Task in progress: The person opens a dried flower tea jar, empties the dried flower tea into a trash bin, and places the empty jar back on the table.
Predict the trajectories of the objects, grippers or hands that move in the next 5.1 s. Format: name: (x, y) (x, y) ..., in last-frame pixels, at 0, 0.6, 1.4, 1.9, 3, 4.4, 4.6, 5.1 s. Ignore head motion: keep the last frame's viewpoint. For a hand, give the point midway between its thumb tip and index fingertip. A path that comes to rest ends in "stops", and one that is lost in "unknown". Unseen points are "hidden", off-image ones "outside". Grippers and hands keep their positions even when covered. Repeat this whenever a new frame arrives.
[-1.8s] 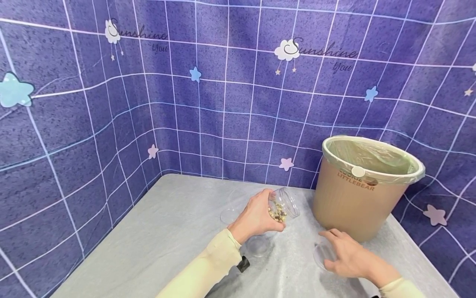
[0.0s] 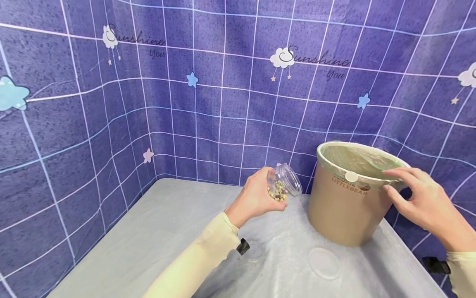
clear plastic jar: (283, 183) (286, 180) (294, 174) (301, 160) (322, 132) (340, 125) (348, 127) (350, 130)
dried flower tea: (277, 192) (280, 189) (288, 182) (296, 168) (316, 140) (334, 129) (341, 133) (344, 139)
left hand: (276, 189) (279, 186) (286, 180) (292, 165) (312, 137) (330, 128) (334, 130) (334, 131)

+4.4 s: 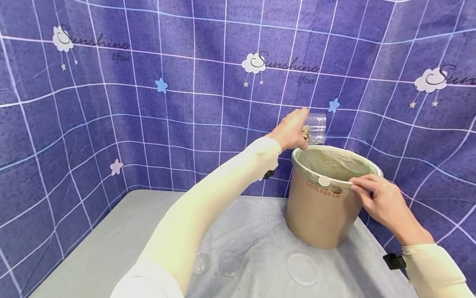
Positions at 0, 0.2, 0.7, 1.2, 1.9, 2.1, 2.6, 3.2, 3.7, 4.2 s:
clear plastic jar: (312, 129) (318, 132) (321, 134) (323, 139) (330, 139) (331, 142) (332, 143) (331, 144) (330, 147) (330, 150)
dried flower tea: (306, 133) (313, 138) (316, 143) (316, 149) (321, 149) (322, 151) (322, 152) (320, 152) hidden hidden
left hand: (302, 132) (306, 135) (306, 135) (310, 137) (318, 135) (319, 135) (323, 135) (326, 134) (325, 137) (329, 140)

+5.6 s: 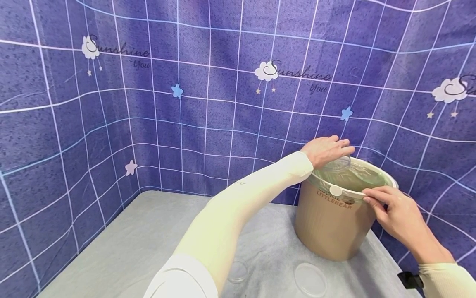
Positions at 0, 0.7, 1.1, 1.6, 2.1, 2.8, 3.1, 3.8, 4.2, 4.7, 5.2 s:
clear plastic jar: (337, 162) (342, 161) (339, 162) (336, 149) (334, 141) (317, 127) (306, 128) (291, 150) (287, 168) (283, 196) (285, 220)
left hand: (340, 151) (338, 151) (341, 150) (330, 139) (323, 137) (301, 127) (292, 133) (283, 158) (281, 173) (280, 202) (281, 225)
right hand: (361, 196) (361, 196) (361, 197) (360, 196) (360, 188) (344, 197) (338, 204) (322, 217) (316, 223) (311, 231) (309, 236)

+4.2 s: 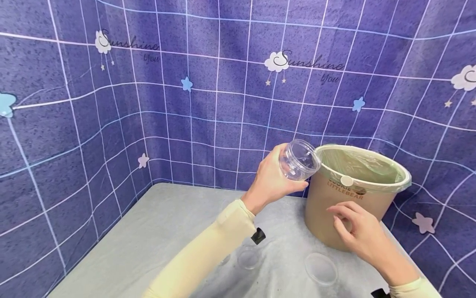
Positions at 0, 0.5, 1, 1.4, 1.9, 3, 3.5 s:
clear plastic jar: (299, 161) (294, 188) (296, 211) (296, 225) (295, 239) (289, 248) (288, 249)
left hand: (293, 165) (291, 194) (292, 216) (292, 228) (290, 244) (282, 254) (281, 252)
right hand: (327, 215) (322, 222) (320, 228) (320, 231) (321, 234) stops

